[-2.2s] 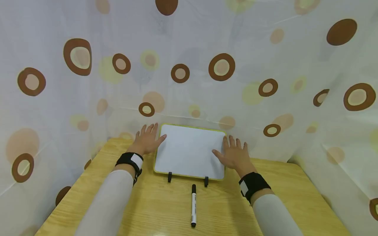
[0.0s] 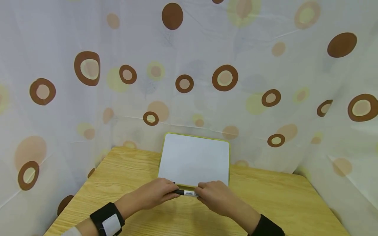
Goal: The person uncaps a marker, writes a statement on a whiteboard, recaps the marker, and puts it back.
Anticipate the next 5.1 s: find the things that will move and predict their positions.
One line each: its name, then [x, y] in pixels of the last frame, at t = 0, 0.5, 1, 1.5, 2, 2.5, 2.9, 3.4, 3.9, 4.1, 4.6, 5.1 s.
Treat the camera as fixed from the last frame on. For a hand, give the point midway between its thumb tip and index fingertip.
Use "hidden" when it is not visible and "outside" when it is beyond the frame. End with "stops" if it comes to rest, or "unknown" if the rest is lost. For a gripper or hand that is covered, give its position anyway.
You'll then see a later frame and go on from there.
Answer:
white whiteboard marker: [196, 194] [196, 192] [224, 176] [226, 178] [224, 178] [215, 180] [199, 187] [198, 186] [194, 163] [200, 167] [205, 169] [206, 170]
black marker cap: [180, 192] [180, 190] [155, 181] [155, 195] [157, 198] stops
left hand: [182, 194] [182, 191] [159, 183] [161, 195] [161, 197] [176, 183] [198, 184] [198, 185] [194, 167] [197, 168] [200, 171] [198, 171]
right hand: [202, 196] [205, 193] [234, 179] [235, 182] [232, 181] [222, 182] [210, 187] [208, 186] [211, 165] [203, 168] [198, 165] [198, 167]

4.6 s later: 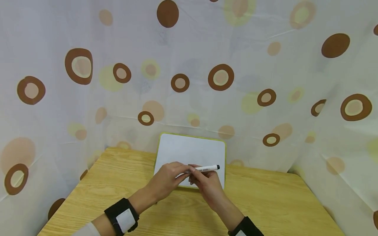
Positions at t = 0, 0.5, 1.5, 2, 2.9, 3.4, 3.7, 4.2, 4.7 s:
white whiteboard marker: [201, 169] [202, 170] [214, 163] [207, 161] [177, 145] [174, 144] [174, 144] [170, 150] [166, 158]
left hand: [196, 171] [194, 172] [165, 135] [166, 141] stops
right hand: [194, 166] [194, 167] [207, 160] [201, 158] [173, 143] [171, 141] [170, 141] [167, 148] [161, 158]

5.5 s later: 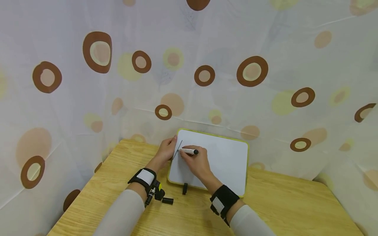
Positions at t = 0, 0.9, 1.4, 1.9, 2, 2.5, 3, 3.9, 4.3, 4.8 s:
white whiteboard marker: [188, 151] [196, 149] [199, 144] [198, 145] [197, 147] [192, 156] [193, 157] [199, 154] stops
right hand: [185, 149] [193, 148] [194, 142] [194, 144] [193, 146] [189, 157] [189, 157] [194, 153] stops

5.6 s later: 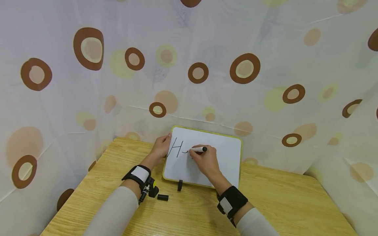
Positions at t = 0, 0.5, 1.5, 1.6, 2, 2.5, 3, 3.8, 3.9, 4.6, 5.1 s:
right hand: [194, 149] [189, 149] [199, 153] [199, 152] [200, 151] [199, 149] [198, 149] [199, 146] [200, 146] [199, 144] [196, 149]

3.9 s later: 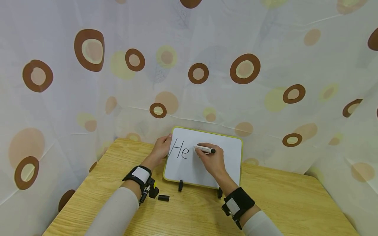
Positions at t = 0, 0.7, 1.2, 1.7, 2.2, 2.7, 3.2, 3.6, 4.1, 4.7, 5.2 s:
white whiteboard marker: [204, 149] [203, 147] [202, 151] [202, 155] [209, 148] [207, 146] [206, 146] [204, 153] [207, 155] [212, 153] [211, 154]
right hand: [200, 146] [200, 144] [197, 149] [198, 154] [203, 146] [203, 144] [202, 145] [200, 152] [203, 155] [207, 151] [206, 151]

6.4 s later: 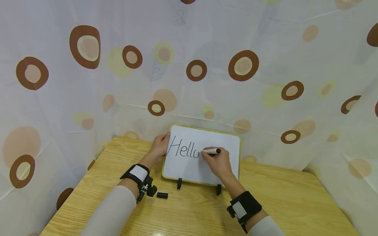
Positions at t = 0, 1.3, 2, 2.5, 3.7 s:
white whiteboard marker: [210, 151] [215, 152] [219, 153] [219, 154] [220, 157]
right hand: [205, 151] [210, 151] [215, 150] [214, 151] [215, 156]

